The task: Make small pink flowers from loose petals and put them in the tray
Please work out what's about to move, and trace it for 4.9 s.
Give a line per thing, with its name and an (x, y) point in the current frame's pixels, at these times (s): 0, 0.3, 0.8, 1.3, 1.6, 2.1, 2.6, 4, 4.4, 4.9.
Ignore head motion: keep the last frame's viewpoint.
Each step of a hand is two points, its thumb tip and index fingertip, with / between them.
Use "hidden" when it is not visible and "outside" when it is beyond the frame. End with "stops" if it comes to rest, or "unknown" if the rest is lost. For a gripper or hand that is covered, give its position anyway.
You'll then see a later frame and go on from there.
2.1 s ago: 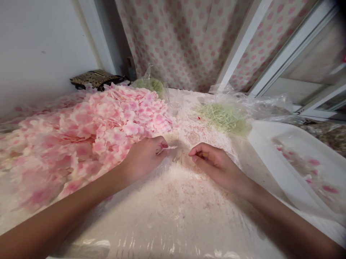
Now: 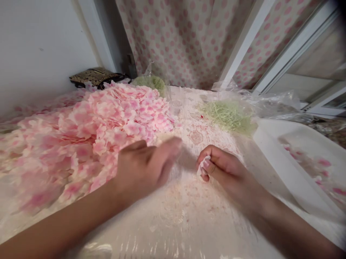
small pink petal flower: (204, 165) (203, 152) (202, 164) (195, 173) (197, 173) (202, 167) (208, 180) (201, 195) (200, 197) (205, 162)
left hand: (169, 152)/(179, 145) (147, 134)/(142, 135) (149, 149)/(143, 155) (190, 167)/(185, 175) (193, 168)/(184, 176) (195, 176)/(197, 170) (195, 183)/(194, 188) (198, 198)/(190, 204) (201, 196)/(188, 202) (189, 163)/(191, 167)
right hand: (200, 161)/(202, 169) (206, 153)/(206, 154) (202, 161)/(203, 164) (201, 175)/(194, 178) (203, 176)/(198, 178) (203, 161)/(202, 164) (212, 179)/(204, 187) (198, 192)/(201, 199) (197, 192)/(198, 198) (204, 160)/(206, 162)

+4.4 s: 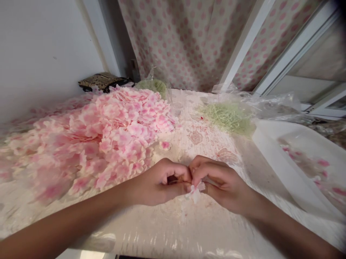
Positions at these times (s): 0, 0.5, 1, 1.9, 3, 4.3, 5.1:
small pink petal flower: (196, 190) (202, 159) (206, 161) (213, 163) (210, 163) hidden (207, 162)
pink fabric petal: (165, 145) (165, 145) (165, 145) (166, 143) (190, 160) stops
left hand: (196, 189)/(185, 195) (186, 159)/(188, 163) (163, 133)/(163, 133) (165, 143)/(161, 146) (187, 155)/(183, 166) (191, 166)/(185, 175) (186, 162)/(180, 172)
right hand: (194, 185)/(194, 191) (201, 157)/(203, 159) (203, 162)/(198, 169) (203, 161)/(197, 165) (199, 164)/(195, 167) (195, 167)/(196, 166) (196, 164)/(197, 167)

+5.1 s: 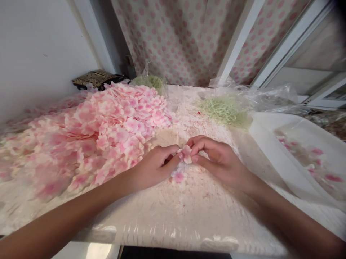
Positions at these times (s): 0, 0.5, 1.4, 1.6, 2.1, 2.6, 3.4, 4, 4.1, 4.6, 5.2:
small pink petal flower: (202, 154) (198, 161) (190, 175) (192, 174) (201, 168) (200, 163) (200, 165) (200, 169) (200, 169) (199, 170) (196, 175)
pink fabric petal: (185, 154) (186, 158) (188, 173) (189, 171) hidden hidden hidden hidden hidden hidden hidden
left hand: (182, 155)/(176, 166) (184, 161)/(180, 171) (185, 174)/(183, 181) (187, 175)/(181, 182) (178, 148)/(183, 146) (183, 154)/(182, 159) (190, 165)/(190, 170) (184, 163)/(184, 164) (185, 163)/(185, 165) (187, 164)/(184, 170) (189, 171)/(187, 177)
right hand: (192, 157)/(192, 159) (189, 159)/(189, 158) (190, 176)/(193, 178) (192, 174)/(195, 178) (194, 169)/(197, 172) (200, 166)/(200, 166) (198, 166)/(199, 166) (199, 170)/(200, 170) (198, 170)/(200, 170) (194, 172)/(198, 172) (192, 176)/(197, 175)

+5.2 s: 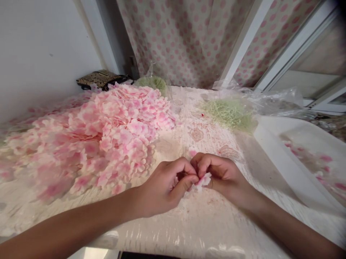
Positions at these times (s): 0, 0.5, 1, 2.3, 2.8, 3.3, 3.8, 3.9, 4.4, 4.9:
white plastic tray: (307, 164) (307, 164) (307, 164) (307, 164) (319, 162) (315, 164) stops
small pink petal flower: (203, 181) (209, 165) hidden hidden hidden hidden hidden hidden hidden hidden
pink and white petal flower: (192, 153) (192, 153) (192, 153) (192, 153) (192, 153) (192, 153) (192, 153) (192, 153) (194, 166) (199, 178)
left hand: (195, 176)/(193, 183) (192, 164)/(196, 156) (161, 134)/(163, 135) (187, 158)/(188, 165) (183, 150)/(188, 149) (182, 148)/(185, 147) (185, 152)/(185, 151) (185, 151)/(186, 150) (184, 150)/(182, 155) (198, 182)/(184, 189)
right hand: (199, 182)/(204, 180) (204, 168)/(206, 170) unknown

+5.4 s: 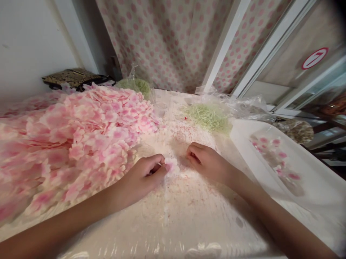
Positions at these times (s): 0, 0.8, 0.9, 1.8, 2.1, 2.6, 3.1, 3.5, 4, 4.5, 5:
pink and white petal flower: (170, 167) (170, 165) (170, 165) (172, 168) (172, 171) (177, 169) (183, 170) (181, 172) (178, 174) (176, 176) (180, 175)
pink fabric petal: hidden hidden hidden hidden hidden hidden hidden (160, 155) (176, 170) (173, 173) hidden
left hand: (171, 166)/(156, 176) (171, 164)/(160, 175) (171, 164)/(159, 174) (174, 167)/(164, 176) (175, 169)/(167, 179) (170, 167)/(171, 176) (128, 146)/(123, 152) (160, 151)/(155, 161) (165, 169)/(169, 175) (172, 172)/(167, 180) (172, 175)/(173, 179)
right hand: (190, 156)/(190, 162) (189, 157)/(191, 162) (187, 158)/(187, 157) (178, 174)/(179, 173) (175, 172)/(176, 174) (178, 171)/(175, 169) (181, 171)/(182, 174) (180, 171)/(177, 175) (181, 178)/(183, 173) (181, 179)/(178, 181) (179, 177)/(178, 175)

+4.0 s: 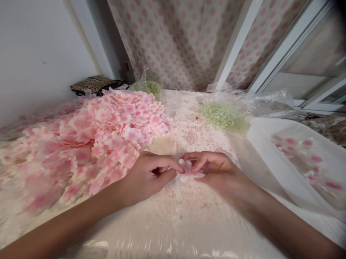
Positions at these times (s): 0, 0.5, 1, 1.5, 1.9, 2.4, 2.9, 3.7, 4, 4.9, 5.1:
pink and white petal flower: (190, 175) (188, 176) (192, 176) (195, 171) (196, 165) (198, 178) (198, 192) (197, 186) (197, 188) (196, 194) (195, 182)
thin green stem: hidden hidden hidden hidden hidden (174, 172) (177, 170) (188, 177) (190, 181) hidden hidden
left hand: (177, 168)/(180, 175) (184, 172)/(179, 180) (184, 175)/(185, 179) (186, 183)/(186, 171) (183, 169)/(184, 174) (183, 174)/(186, 179) (183, 166)/(180, 166) (183, 178)/(183, 179) (184, 184)/(189, 183) (186, 190)/(187, 192) (185, 184)/(187, 182)
right hand: (193, 178)/(196, 174) (193, 180)/(190, 181) (191, 177)/(190, 176) (196, 172)/(196, 171) (195, 163)/(194, 164) (202, 170)/(197, 175) (200, 184)/(197, 196) (203, 178)/(197, 190) (204, 179)/(194, 190) (197, 184)/(192, 193) (194, 180)/(192, 185)

